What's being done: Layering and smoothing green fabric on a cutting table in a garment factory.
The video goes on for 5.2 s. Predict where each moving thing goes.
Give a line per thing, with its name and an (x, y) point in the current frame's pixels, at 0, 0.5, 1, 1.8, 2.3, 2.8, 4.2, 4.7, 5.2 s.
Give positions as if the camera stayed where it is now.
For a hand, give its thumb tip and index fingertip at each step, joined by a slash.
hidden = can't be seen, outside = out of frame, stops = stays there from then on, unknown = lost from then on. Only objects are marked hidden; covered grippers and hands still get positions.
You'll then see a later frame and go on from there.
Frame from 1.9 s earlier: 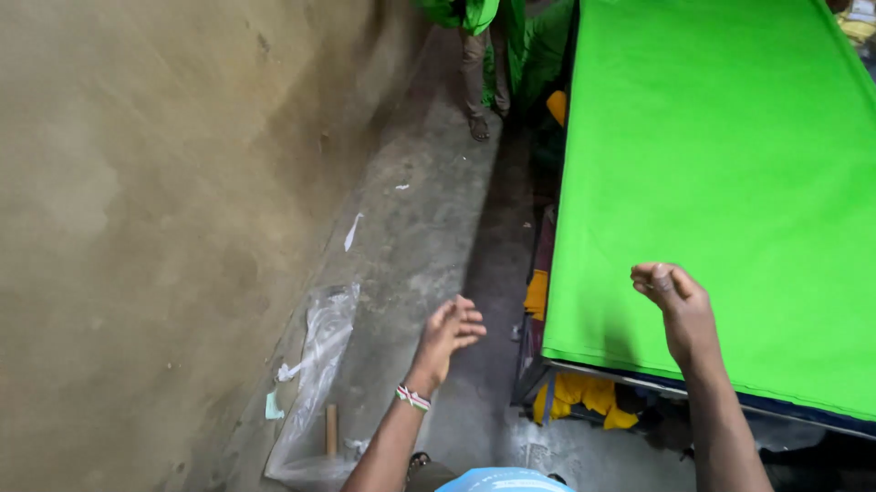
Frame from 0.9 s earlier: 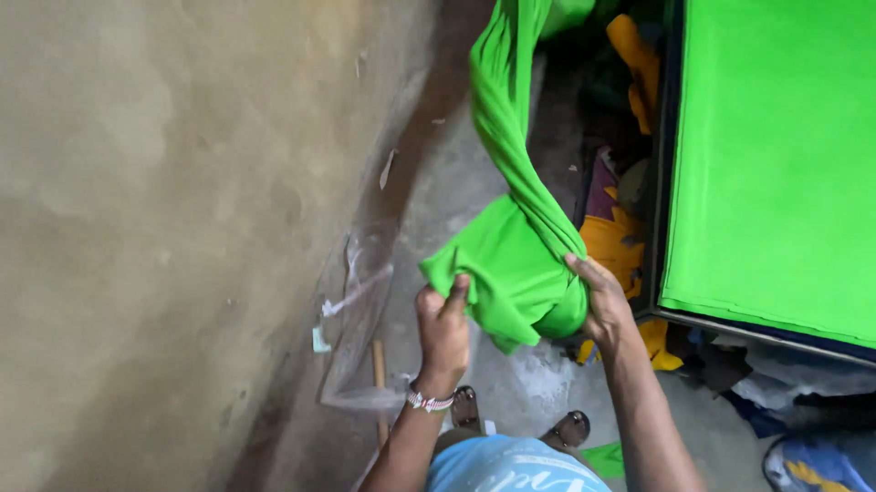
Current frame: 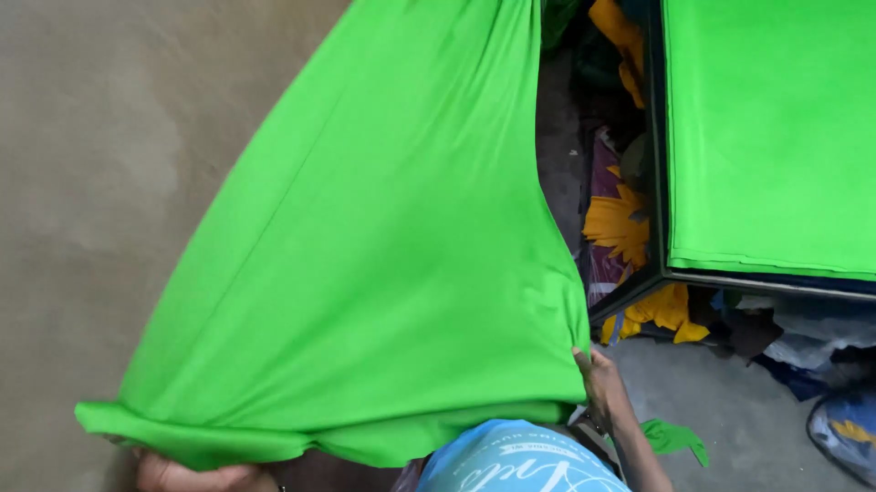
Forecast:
green fabric sheet: (390, 246) (488, 223) (518, 185) (538, 204) (516, 220) (530, 238) (568, 231) (526, 192) (524, 176)
left hand: (231, 451)/(204, 452) (307, 318)/(309, 313) (499, 283)/(491, 256) (284, 312)/(280, 297) (523, 286)/(528, 279) (295, 322)/(296, 311) (393, 334)/(399, 333) (511, 360)/(506, 379) (515, 367)/(518, 379)
right hand: (573, 350)/(562, 345) (642, 381)/(629, 373) (565, 405)/(573, 415) (856, 321)/(840, 324) (566, 373)/(559, 384) (779, 365)/(780, 367) (725, 388)/(724, 386) (523, 398)/(521, 388) (521, 397)/(526, 404)

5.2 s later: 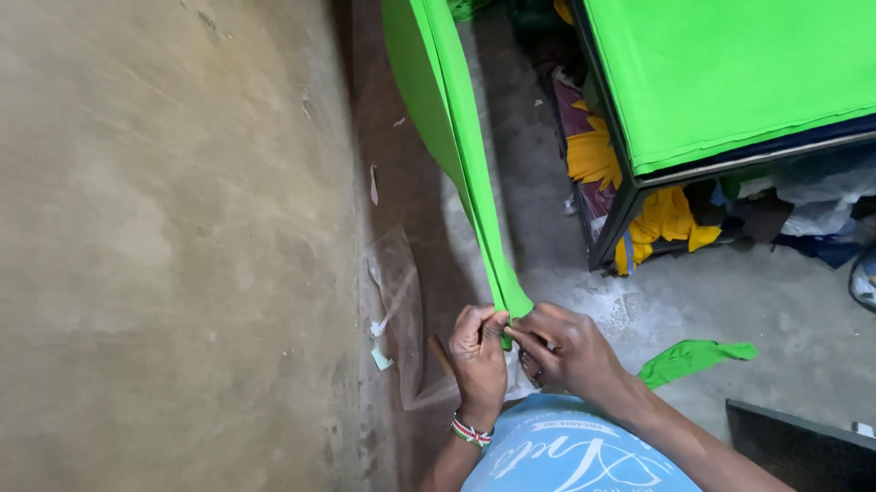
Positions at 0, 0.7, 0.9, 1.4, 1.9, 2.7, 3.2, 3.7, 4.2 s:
green fabric sheet: (452, 137) (468, 189) (474, 190) (478, 246) (470, 226) (236, 236) (433, 183) (651, 67) outside
left hand: (501, 311)/(507, 322) (488, 345)/(490, 347) (490, 347)/(495, 345) (493, 354)/(499, 347) (500, 364)/(503, 359) unknown
right hand: (512, 336)/(520, 341) (502, 360)/(508, 362) (501, 368)/(514, 369) (504, 375)/(511, 378) (500, 394)/(514, 401) (507, 346)/(495, 344) (833, 264)/(828, 272) outside outside

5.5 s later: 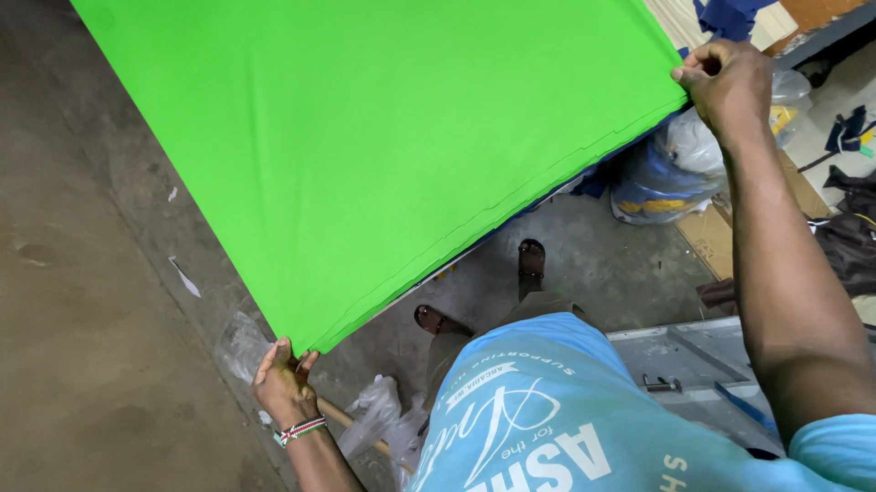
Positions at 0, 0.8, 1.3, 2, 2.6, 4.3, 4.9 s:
green fabric sheet: (376, 123) (406, 158) (424, 162) (407, 90) (364, 59) (342, 8) (342, 8)
left hand: (286, 341)/(281, 342) (293, 346)/(290, 347) (292, 346)/(293, 346) (294, 280)/(272, 277) (517, 177)/(483, 133) (512, 183)/(501, 134) (513, 153)/(480, 117)
right hand: (677, 71)/(683, 72) (686, 78)/(696, 73) (689, 80)/(697, 81) (678, 92)/(685, 87) (616, 36)/(644, 34) outside outside

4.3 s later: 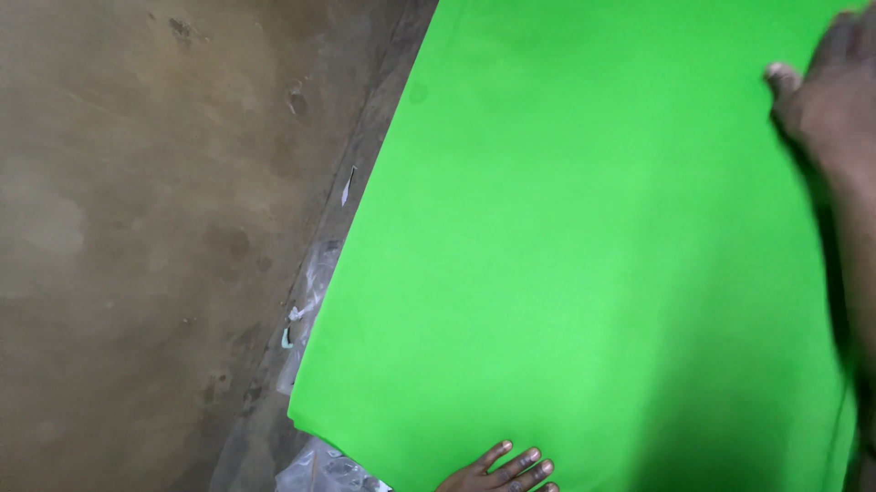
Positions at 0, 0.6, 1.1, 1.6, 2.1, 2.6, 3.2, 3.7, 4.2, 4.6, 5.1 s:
left hand: outside/(553, 487) outside/(535, 480) outside/(515, 485) (335, 347)/(308, 324) (320, 363)/(328, 345) (318, 366)/(334, 355) (316, 367)/(331, 364) (315, 366)/(330, 360) (316, 369)/(331, 364) (317, 368)/(330, 367) (311, 373)/(327, 368)
right hand: (742, 81)/(810, 26) (708, 337)/(774, 308) outside outside outside outside outside outside outside outside outside

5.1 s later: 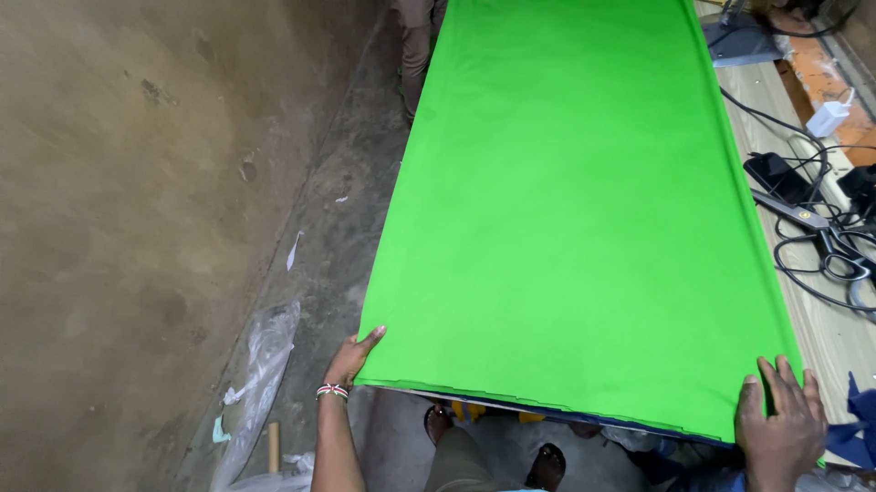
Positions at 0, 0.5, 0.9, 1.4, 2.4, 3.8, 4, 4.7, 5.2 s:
left hand: (383, 329)/(385, 337) (382, 329)/(380, 338) (381, 330)/(380, 337) (381, 330)/(383, 336) (382, 328)/(386, 333) (327, 376)/(352, 372) (332, 375)/(358, 373) (338, 356)/(355, 360) (301, 368)/(317, 369)
right hand: (752, 377)/(764, 360) (749, 379)/(764, 360) (749, 379)/(761, 360) (749, 378)/(760, 361) (751, 375)/(763, 357) (393, 350)/(405, 339) (375, 365)/(391, 369) (313, 418)/(319, 411) (296, 436)/(304, 430)

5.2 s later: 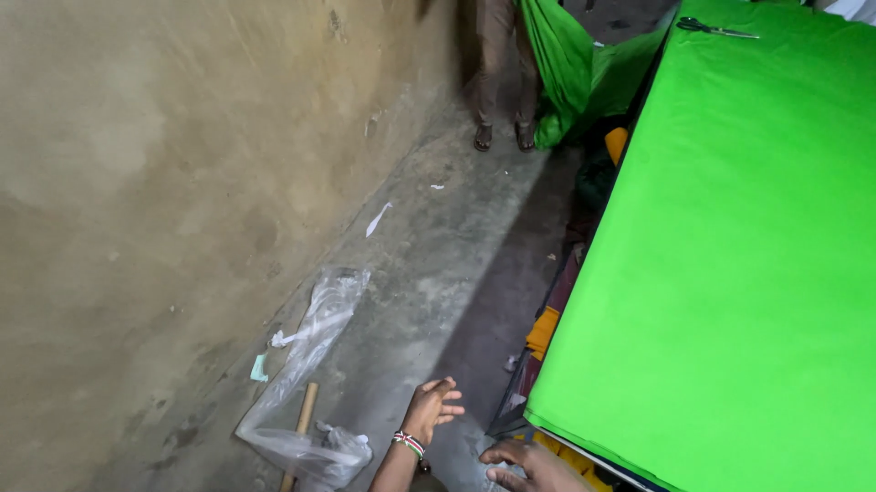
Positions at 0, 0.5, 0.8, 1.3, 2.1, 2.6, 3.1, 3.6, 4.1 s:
left hand: (452, 379)/(457, 383) (463, 382)/(468, 387) (478, 391)/(483, 396) (482, 397)/(489, 401) (482, 403)/(487, 401) (497, 392)/(503, 394) (506, 381)/(514, 391) (513, 386)/(519, 396) (520, 391)/(523, 394)
right hand: (488, 474)/(482, 464) (463, 474)/(461, 463) (469, 470)/(470, 459) (475, 480)/(475, 470) (469, 485)/(469, 468) (482, 485)/(486, 471) (522, 491)/(520, 481) outside/(530, 476) outside/(520, 478)

